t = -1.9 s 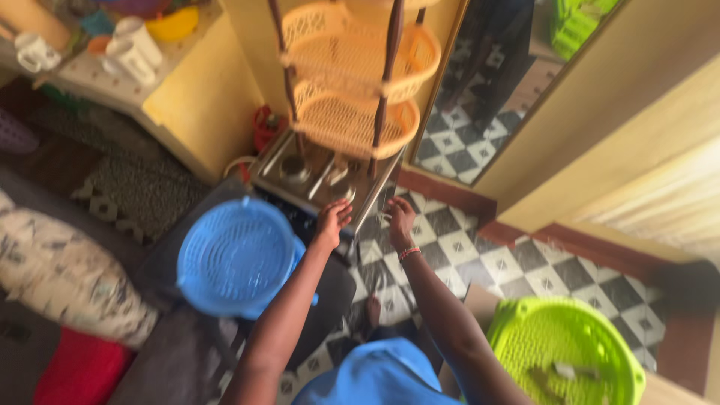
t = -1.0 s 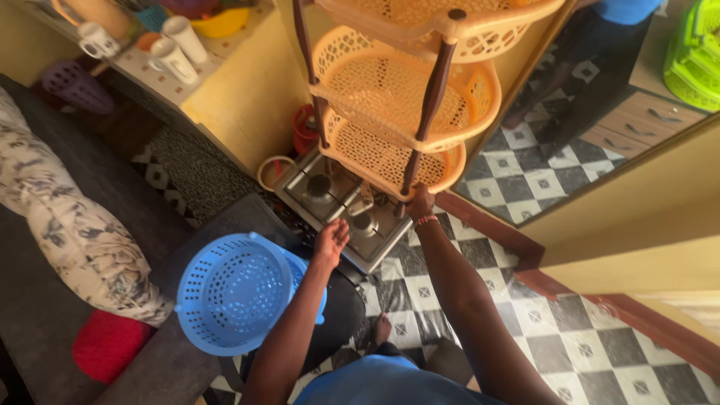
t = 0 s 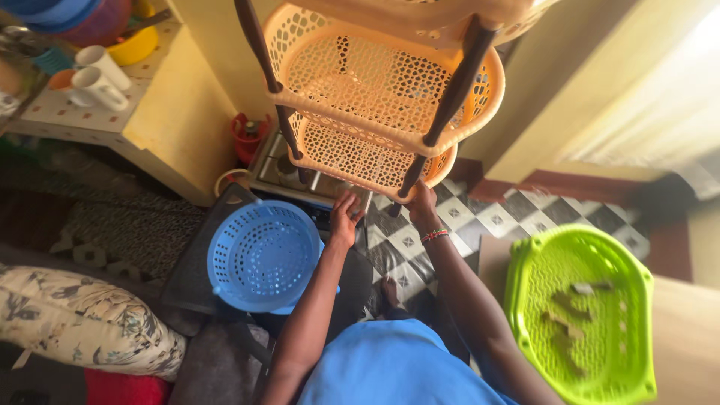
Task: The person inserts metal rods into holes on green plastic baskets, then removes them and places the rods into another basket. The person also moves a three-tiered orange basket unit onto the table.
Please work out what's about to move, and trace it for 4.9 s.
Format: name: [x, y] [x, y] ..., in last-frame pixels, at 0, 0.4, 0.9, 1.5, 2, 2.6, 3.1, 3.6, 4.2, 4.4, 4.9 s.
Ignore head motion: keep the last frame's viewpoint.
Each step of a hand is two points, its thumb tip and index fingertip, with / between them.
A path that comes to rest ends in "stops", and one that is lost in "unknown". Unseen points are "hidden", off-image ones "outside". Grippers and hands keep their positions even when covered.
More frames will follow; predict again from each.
three-tiered orange basket rack: [380, 84] [436, 115] [515, 178] [707, 275] outside outside outside outside outside outside outside
left hand: [352, 197]/[348, 189] [367, 202]/[359, 191] [445, 246]/[438, 236] [570, 340]/[555, 323] [670, 379]/[652, 364] [671, 359]/[644, 340] [707, 370]/[691, 359] outside/[707, 367] outside outside outside
right hand: [415, 175]/[409, 176] [456, 222]/[451, 218] [547, 300]/[539, 293] outside outside outside outside outside outside outside outside

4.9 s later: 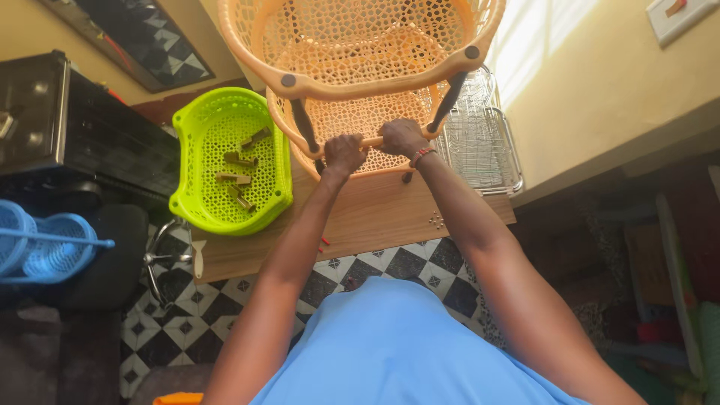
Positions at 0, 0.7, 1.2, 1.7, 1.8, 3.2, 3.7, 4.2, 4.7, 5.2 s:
three-tiered orange basket rack: [362, 90] [349, 93] [353, 89] [354, 89] [352, 84] [391, 114] stops
stack of green plastic baskets with rods: [232, 163] [232, 163] [232, 163] [232, 163] [232, 163] [232, 163] [220, 171] [218, 171] [206, 171] [152, 162]
left hand: [367, 147]/[358, 146] [372, 146]/[362, 147] [372, 145]/[362, 144] [375, 144]/[364, 144] [374, 145]/[367, 146] [217, 246]/[211, 241] [197, 239]/[209, 239] [193, 235]/[200, 232] [181, 232]/[181, 227] [114, 233]/[134, 223]
right hand: [375, 148]/[384, 142] [380, 147]/[387, 139] [381, 148]/[388, 142] [386, 142]/[390, 139] [387, 141]/[389, 139] [279, 197]/[275, 196] [270, 189]/[269, 195] [274, 173]/[262, 182] [249, 194]/[242, 191] [204, 184]/[203, 180]

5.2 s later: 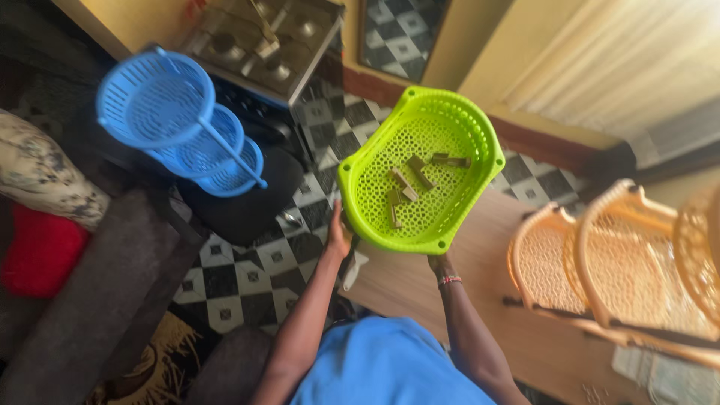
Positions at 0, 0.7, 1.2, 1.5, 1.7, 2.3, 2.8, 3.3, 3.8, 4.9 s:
stack of green plastic baskets with rods: [420, 171] [351, 93] [327, 61] [318, 53] [314, 48] [292, 34] [284, 30] [283, 6] stops
left hand: [338, 203]/[347, 197] [269, 127]/[280, 127] [249, 95]/[260, 95] [250, 86]/[261, 89] [250, 76]/[263, 77] [246, 67]/[250, 76] [243, 62]/[246, 75] [245, 45]/[228, 46] [284, 64]/[290, 59] [495, 253]/[500, 244]
right hand: [439, 218]/[434, 209] [367, 139]/[364, 135] [346, 103]/[343, 97] [343, 81]/[338, 77] [338, 69]/[333, 66] [315, 54]/[310, 50] [312, 55]/[306, 56] [320, 40]/[318, 39] [362, 83]/[365, 75] [527, 303]/[532, 295]

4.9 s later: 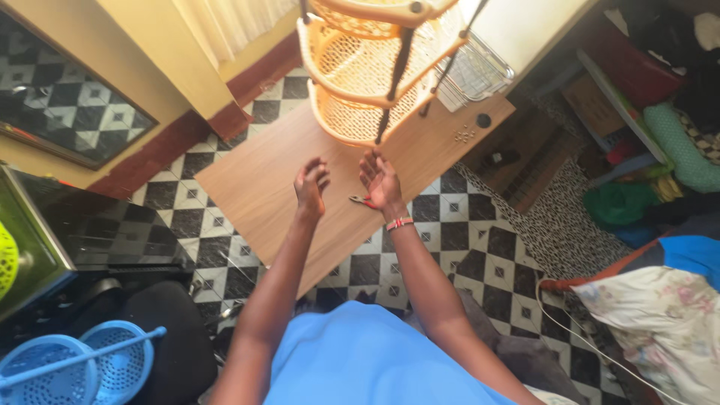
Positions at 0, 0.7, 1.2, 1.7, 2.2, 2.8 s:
three-tiered orange basket rack: [377, 58] [363, 48] [361, 47] [335, 29] [344, 27] [346, 35]
left hand: [320, 165]/[315, 156] [330, 98]/[326, 100] [332, 88]/[321, 84] [352, 84]/[330, 69] [369, 70]/[366, 80] [365, 71]/[363, 79]
right hand: [381, 155]/[377, 147] [457, 57]/[463, 48] [461, 19]/[464, 11] [446, 2]/outside [440, 4]/[439, 14] [439, 14]/[444, 19]

